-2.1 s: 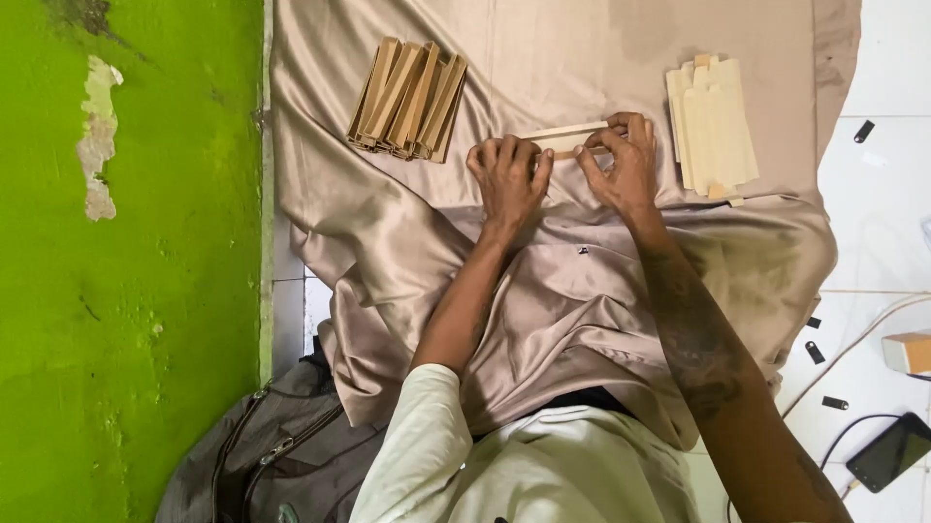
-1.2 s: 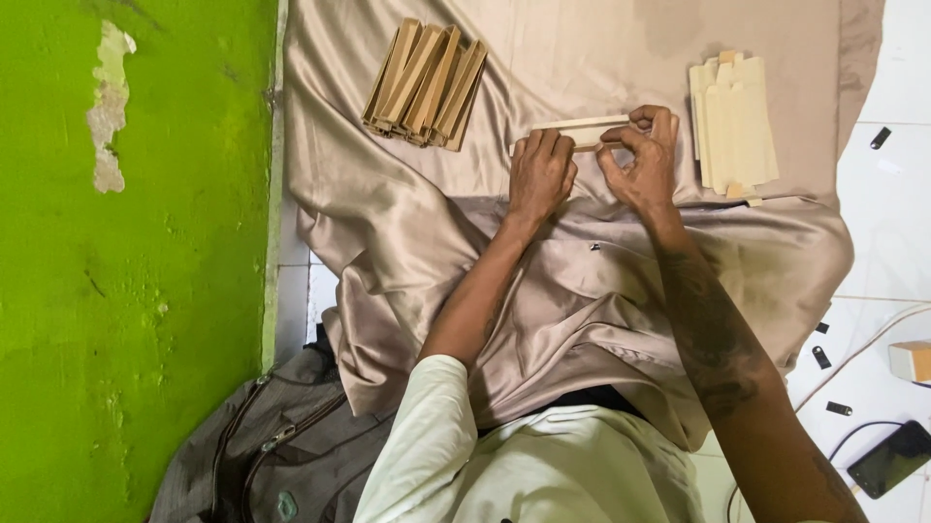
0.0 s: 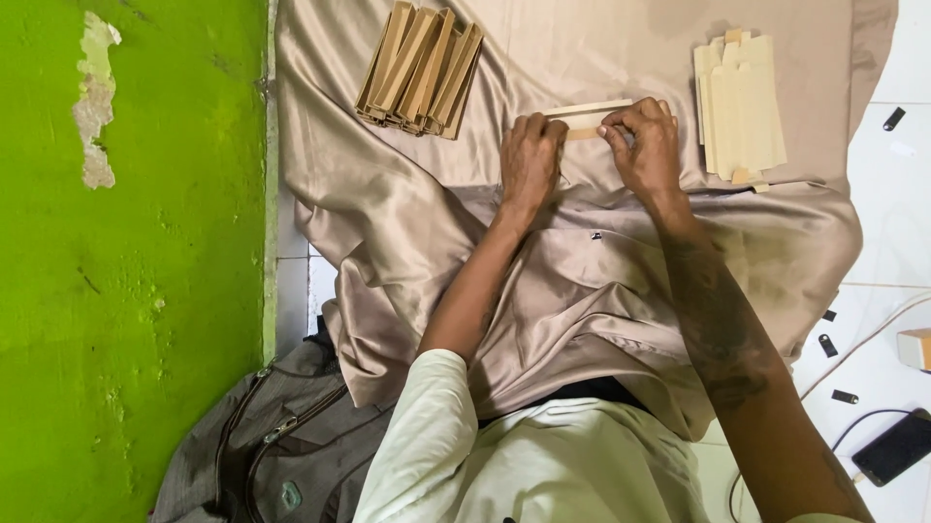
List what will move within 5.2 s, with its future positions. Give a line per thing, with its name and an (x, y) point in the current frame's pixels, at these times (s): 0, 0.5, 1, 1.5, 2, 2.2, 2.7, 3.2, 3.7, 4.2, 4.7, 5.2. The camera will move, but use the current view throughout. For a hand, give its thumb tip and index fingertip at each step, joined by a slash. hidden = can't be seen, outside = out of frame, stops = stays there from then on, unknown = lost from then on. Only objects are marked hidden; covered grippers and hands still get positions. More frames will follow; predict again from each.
left hand: (563, 137)/(560, 133) (562, 121)/(553, 101) (561, 121)/(555, 127) (546, 132)/(556, 129) (554, 135)/(549, 132) (560, 133)/(558, 110) (574, 132)/(574, 124) (567, 166)/(563, 131) (566, 180)/(574, 133) (559, 167)/(577, 122) (562, 168)/(578, 110) (572, 171)/(582, 117)
right hand: (601, 129)/(606, 127) (601, 120)/(606, 94) (604, 124)/(604, 124) (608, 111)/(613, 127) (571, 140)/(587, 113) (572, 132)/(577, 110) (594, 136)/(590, 123) (593, 169)/(591, 119) (592, 170)/(592, 124) (588, 169)/(618, 50) (592, 165)/(599, 68) (578, 157)/(597, 91)

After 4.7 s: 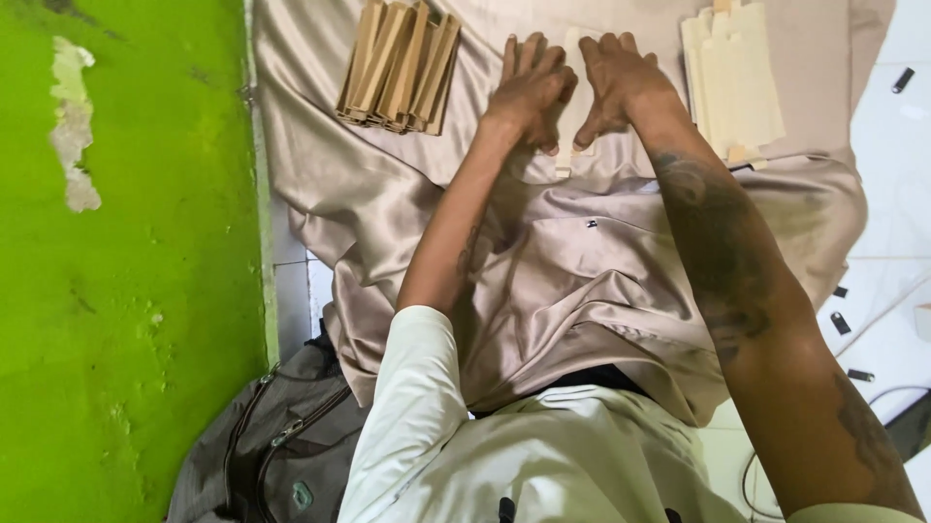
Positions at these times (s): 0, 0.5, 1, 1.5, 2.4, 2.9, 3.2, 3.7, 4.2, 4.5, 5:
tan cardboard box blank: (576, 96) (576, 101) (575, 110) (573, 111) (577, 115) (577, 113) (577, 111) (578, 112) (581, 108) (586, 105) (569, 110)
left hand: (551, 155)/(565, 93) (562, 157)/(569, 100) (566, 162)/(553, 56) (567, 162)/(553, 57) (565, 163)/(565, 61) (570, 162)/(574, 63) (577, 156)/(571, 62) (567, 164)/(572, 63) (583, 133)/(564, 66) (551, 76)/(551, 64) (527, 147)/(532, 136)
right hand: (581, 150)/(583, 47) (566, 142)/(583, 72) (561, 53)/(561, 55) (576, 48)/(569, 49) (594, 80)/(576, 55) (589, 137)/(574, 118) (590, 184)/(575, 146) (582, 153)/(585, 132) (614, 145)/(590, 126) (607, 163)/(604, 141) (607, 132)/(615, 122)

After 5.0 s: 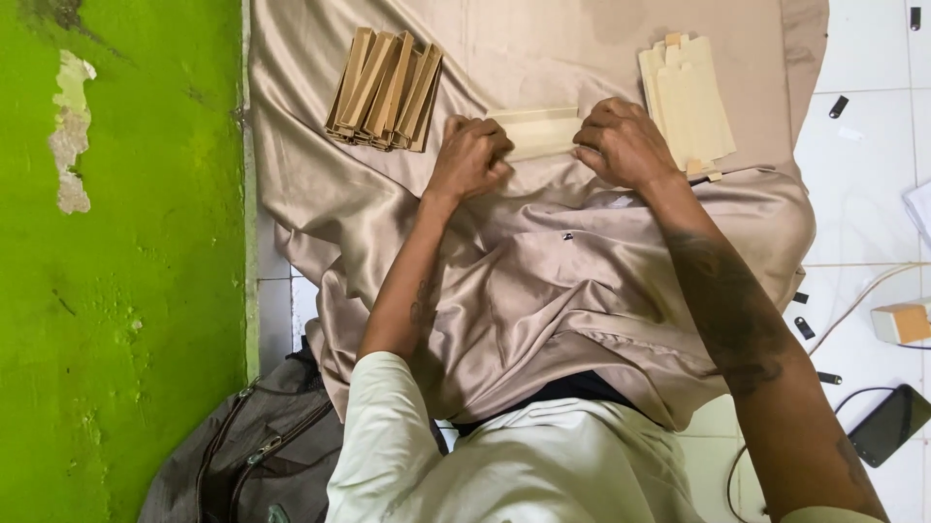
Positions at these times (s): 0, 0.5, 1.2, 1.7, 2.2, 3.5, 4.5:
tan cardboard box blank: (538, 132) (534, 126) (535, 128) (540, 133) (537, 137) (537, 129) (510, 136)
left hand: (501, 166)/(505, 155) (516, 149)/(513, 140) (515, 140)/(514, 138) (518, 142)/(518, 120) (526, 142)/(515, 137) (533, 136)/(535, 118) (533, 138)/(538, 128)
right hand: (573, 151)/(580, 143) (552, 148)/(556, 146) (562, 139)/(564, 133) (564, 135)/(559, 118) (551, 140)/(560, 137) (563, 127)/(565, 121) (553, 125)/(553, 106)

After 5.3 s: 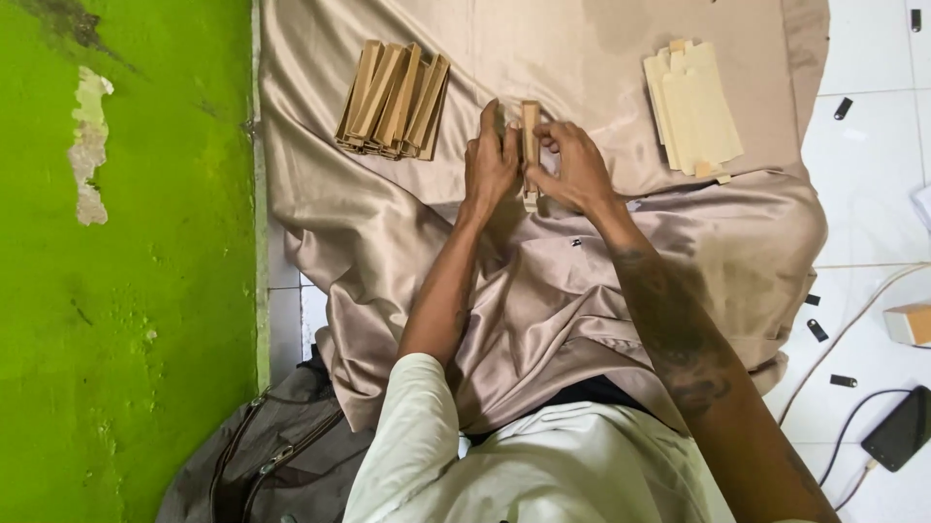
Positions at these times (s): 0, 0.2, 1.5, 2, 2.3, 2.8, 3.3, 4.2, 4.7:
left hand: (516, 132)/(498, 103) (518, 139)/(500, 109) (544, 153)/(537, 144) (546, 150)/(532, 138) (547, 149)/(530, 142) (548, 150)/(531, 142) (547, 153)/(529, 143) (550, 155)/(530, 141) (549, 146)/(553, 146)
right hand: (532, 166)/(535, 133) (540, 174)/(529, 148) (601, 138)/(596, 107) (593, 123)/(598, 98) (581, 133)/(588, 134) (584, 130)/(587, 121) (589, 129)/(590, 118) (590, 134)/(585, 131) (594, 125)/(586, 114)

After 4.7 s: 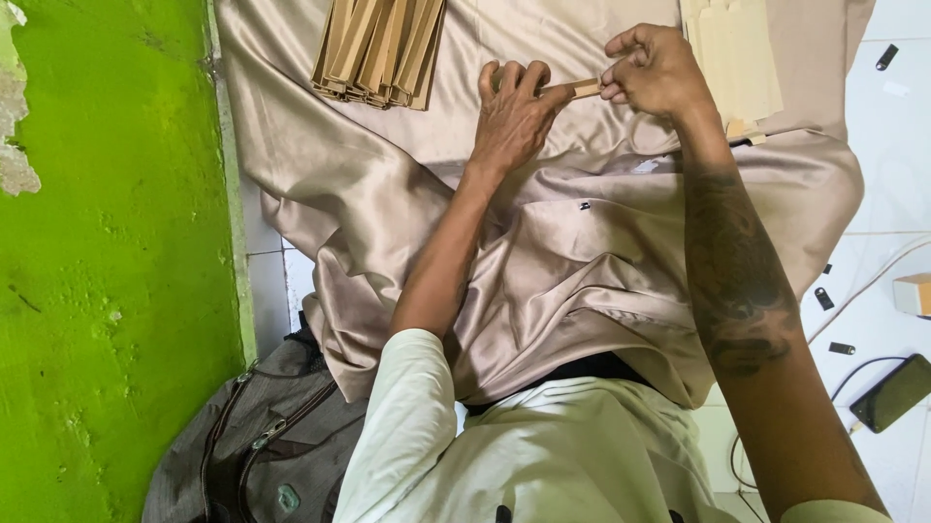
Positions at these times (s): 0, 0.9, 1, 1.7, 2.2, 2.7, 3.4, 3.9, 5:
tan cardboard box blank: (560, 92) (548, 88) (540, 90) (547, 98) (401, 46) (396, 43) (398, 43) hidden hidden
tan cardboard box blank: (735, 61) (735, 61) (735, 61) (735, 61) (735, 61) (735, 61) (735, 61) (736, 60) (563, 70)
left hand: (562, 96)/(566, 95) (533, 107)/(525, 78) (501, 119)/(504, 90) (521, 114)/(518, 89) (419, 53)/(407, 40) (420, 57)/(405, 42) (468, 52)/(453, 40) (531, 83)/(529, 77) (550, 102)/(543, 94)
right hand: (615, 70)/(606, 56) (589, 69)/(578, 60) (584, 69)/(580, 60) (580, 105)/(576, 84) (586, 93)/(593, 55) (592, 86)/(597, 56) (592, 90)/(597, 60) (704, 70)/(747, 38) (581, 109)/(577, 94)

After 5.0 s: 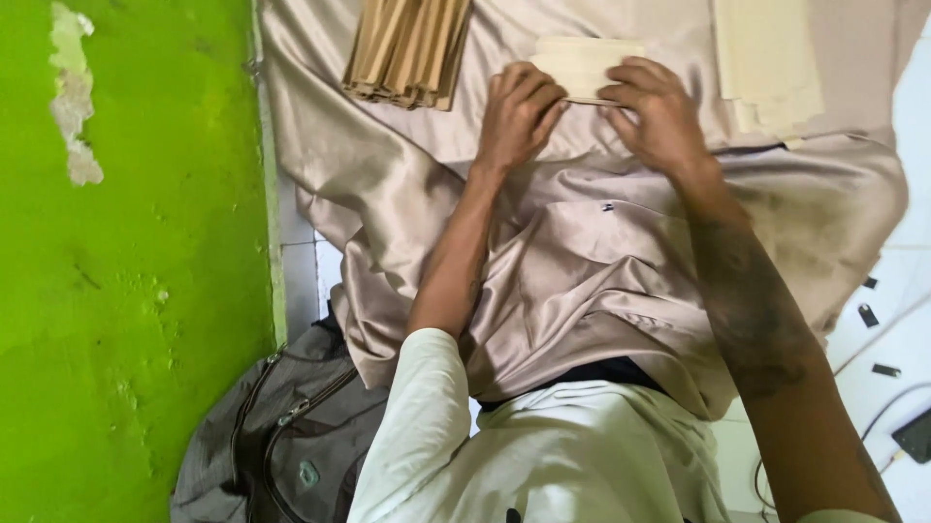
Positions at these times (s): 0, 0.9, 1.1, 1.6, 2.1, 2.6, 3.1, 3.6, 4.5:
tan cardboard box blank: (585, 70) (588, 71) (586, 67) (583, 71) (584, 71) (581, 88) (576, 93) (578, 93) (567, 93)
left hand: (568, 102)/(562, 93) (580, 109)/(568, 96) (561, 90)/(563, 90) (566, 99)/(572, 86) (558, 91)/(546, 51) (556, 101)/(557, 90) (548, 87)/(552, 87) (576, 137)/(554, 111) (544, 107)/(571, 79)
right hand: (601, 109)/(598, 93) (608, 107)/(600, 84) (617, 85)/(605, 81) (599, 79)/(597, 80) (611, 71)/(609, 36) (607, 75)/(608, 76) (596, 68)/(605, 75) (579, 135)/(595, 94) (576, 125)/(567, 109)

